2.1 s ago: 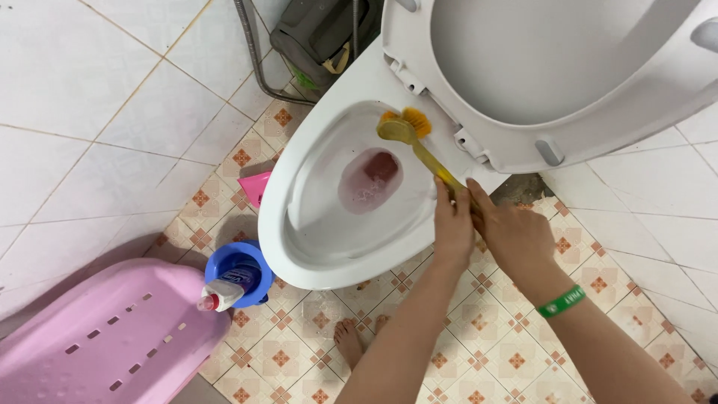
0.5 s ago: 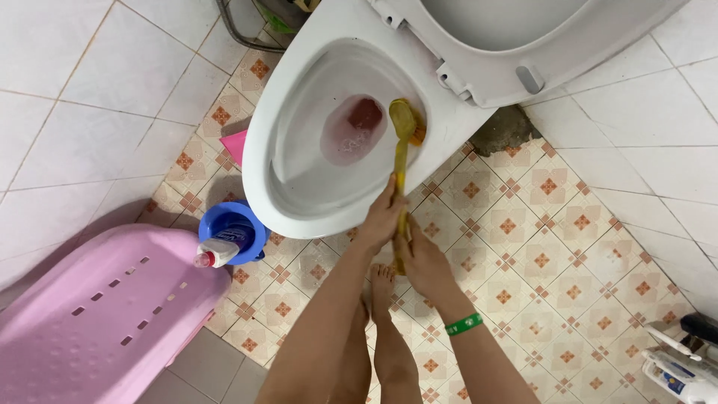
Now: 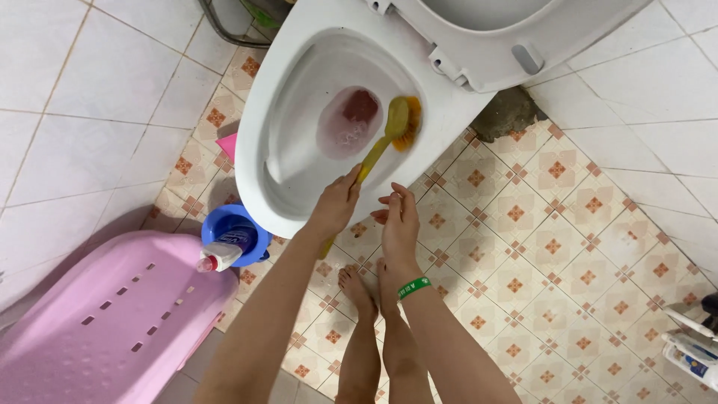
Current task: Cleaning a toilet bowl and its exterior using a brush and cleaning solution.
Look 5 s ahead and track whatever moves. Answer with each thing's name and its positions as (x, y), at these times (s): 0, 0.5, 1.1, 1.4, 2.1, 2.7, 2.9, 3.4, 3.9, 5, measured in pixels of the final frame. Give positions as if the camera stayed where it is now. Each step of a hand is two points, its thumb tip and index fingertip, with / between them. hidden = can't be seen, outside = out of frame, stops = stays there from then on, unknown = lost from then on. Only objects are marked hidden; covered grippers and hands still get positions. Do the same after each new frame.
yellow toilet brush: (371, 160) (358, 174) (231, 145) (250, 201) (254, 166) (322, 180) (333, 188) (320, 140) (304, 125) (293, 161)
left hand: (357, 185)/(356, 163) (343, 195)/(348, 173) (226, 172)/(253, 150) (234, 219)/(245, 200) (244, 194)/(252, 165) (338, 205)/(318, 190) (360, 209)/(335, 203) (324, 173)/(319, 157) (324, 169)/(313, 155) (325, 200)/(303, 192)
right hand: (394, 196)/(389, 186) (388, 208)/(379, 200) (374, 213)/(362, 208) (388, 209)/(375, 205) (294, 213)/(290, 204) (332, 221)/(347, 196) (358, 224)/(363, 208) (343, 190)/(342, 181) (322, 195)/(311, 195) (324, 213)/(314, 215)

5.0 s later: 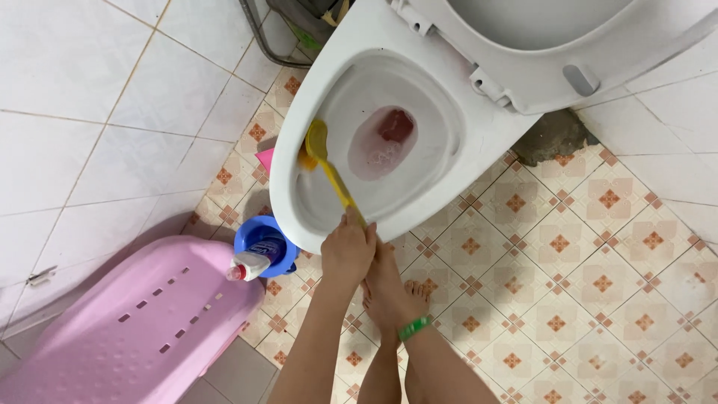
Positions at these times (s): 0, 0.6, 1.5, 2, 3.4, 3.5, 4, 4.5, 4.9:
yellow toilet brush: (339, 185) (378, 201) (410, 135) (419, 125) (421, 137) (424, 131) (413, 140) (411, 140) (418, 180)
left hand: (372, 227)/(348, 218) (399, 216)/(386, 229) (432, 173)/(416, 160) (442, 171)/(426, 163) (390, 164)/(397, 152) (395, 151)/(406, 140) (388, 156)/(405, 169) (382, 163)/(396, 171) (395, 174)/(399, 188)
right hand: (369, 240)/(357, 241) (399, 250)/(409, 222) (439, 194)/(442, 169) (472, 159)/(444, 127) (424, 139)/(425, 155) (433, 130)/(430, 145) (404, 152)/(402, 161) (409, 143)/(406, 160) (429, 203)/(447, 207)

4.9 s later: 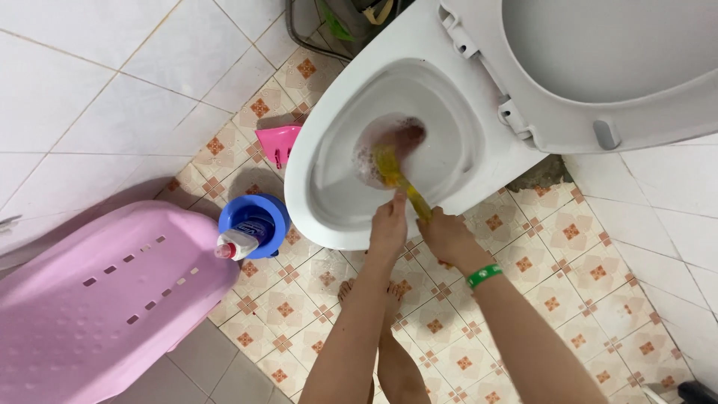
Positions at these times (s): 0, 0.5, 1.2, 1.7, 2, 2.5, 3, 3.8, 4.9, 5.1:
yellow toilet brush: (412, 194) (442, 201) (369, 187) (353, 210) (406, 245) (433, 241) (500, 189) (435, 85) (334, 205) (331, 250)
left hand: (395, 186)/(392, 199) (441, 200)/(441, 209) (358, 224)/(352, 214) (354, 240)/(340, 225) (371, 254)/(362, 238) (424, 272)/(414, 256) (547, 264)/(508, 230) (477, 151)/(448, 128) (388, 235)/(343, 219) (390, 285)/(344, 268)
right hand: (419, 219)/(433, 225) (472, 227)/(486, 215) (382, 221)/(369, 233) (366, 258)/(364, 265) (440, 283)/(448, 275) (469, 284)/(485, 284) (516, 264)/(529, 251) (445, 138)/(455, 137) (377, 265)/(386, 251) (384, 300)/(389, 288)

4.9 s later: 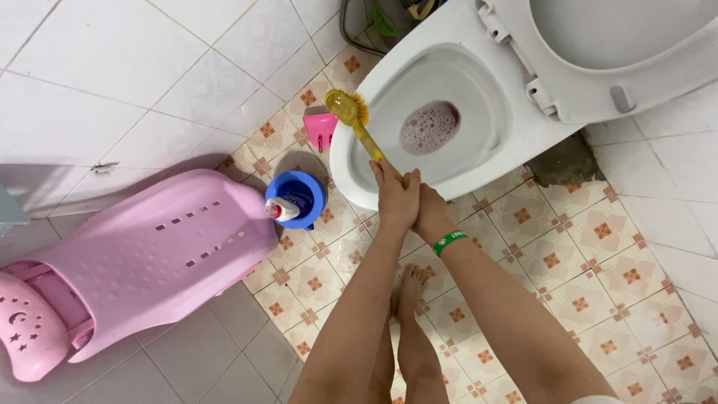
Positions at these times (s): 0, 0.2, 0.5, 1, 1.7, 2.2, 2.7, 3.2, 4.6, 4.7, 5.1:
yellow toilet brush: (371, 148) (365, 189) (395, 230) (486, 254) (554, 225) (543, 196) (543, 183) outside outside outside outside
left hand: (417, 169)/(378, 158) (414, 218)/(375, 204) (449, 259)/(406, 246) (559, 303)/(503, 272) (597, 288)/(556, 246) (587, 242)/(546, 210) (590, 234)/(546, 194) outside outside outside outside
right hand: (404, 211)/(413, 199) (408, 245)/(413, 235) (437, 285)/(441, 272) (526, 327)/(534, 306) (549, 308)/(565, 293) (542, 267)/(551, 258) (539, 250)/(544, 247) outside outside outside outside

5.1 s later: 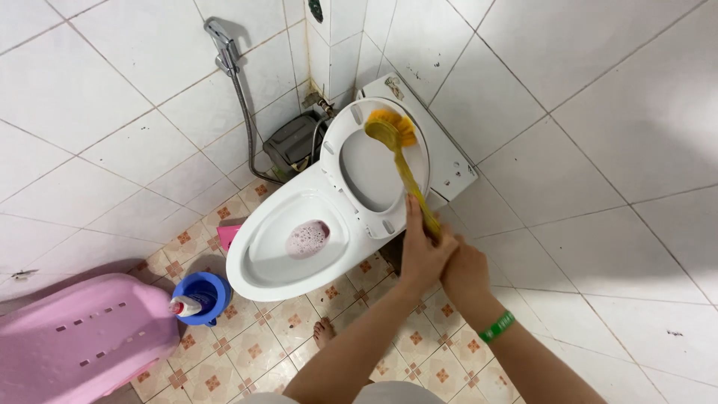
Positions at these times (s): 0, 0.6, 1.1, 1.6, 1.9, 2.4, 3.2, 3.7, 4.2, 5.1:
yellow toilet brush: (409, 181) (399, 167) (400, 171) (401, 159) (367, 157) (356, 161) (335, 169) (329, 176) (324, 191) (324, 193)
left hand: (451, 235)/(410, 193) (419, 199)/(398, 177) (416, 185)/(394, 172) (414, 171)/(394, 155) (375, 165)/(359, 154) (365, 173)/(354, 163) (344, 176)/(334, 171) (337, 182)/(329, 178) (334, 196)/(326, 192) (334, 204)/(324, 199)
right hand: (442, 256)/(448, 241) (427, 231)/(433, 199) (440, 220)/(431, 203) (437, 214)/(423, 195) (397, 203)/(390, 185) (384, 211)/(378, 190) (353, 192)/(352, 196) (348, 202)/(348, 196) (346, 213)/(342, 207) (347, 227)/(345, 218)

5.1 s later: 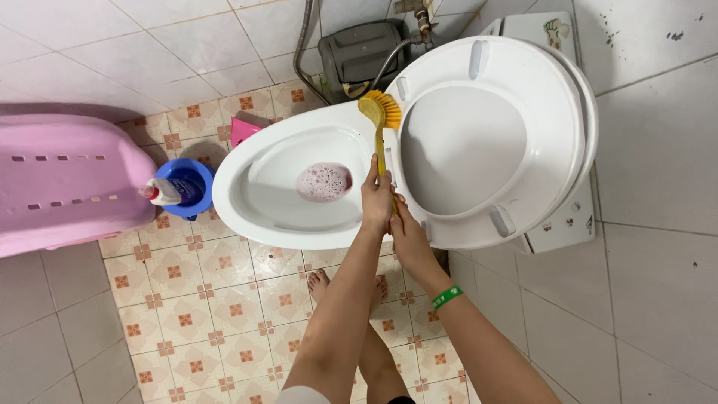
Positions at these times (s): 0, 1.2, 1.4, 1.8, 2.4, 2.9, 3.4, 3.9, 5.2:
yellow toilet brush: (380, 154) (416, 252) (431, 267) (507, 316) (632, 258) (652, 318) (656, 316) (685, 324) (706, 358)
left hand: (388, 174)/(375, 159) (421, 272)/(407, 247) (436, 286)/(421, 259) (517, 357)/(491, 305) (621, 296)/(585, 229) (672, 400)/(625, 300) outside/(646, 312) (534, 294)/(538, 255) (468, 221)/(474, 196)
right hand: (393, 217)/(393, 199) (429, 318)/(426, 292) (445, 343)/(444, 315) outside/(512, 389) outside/(623, 349) outside outside outside outside

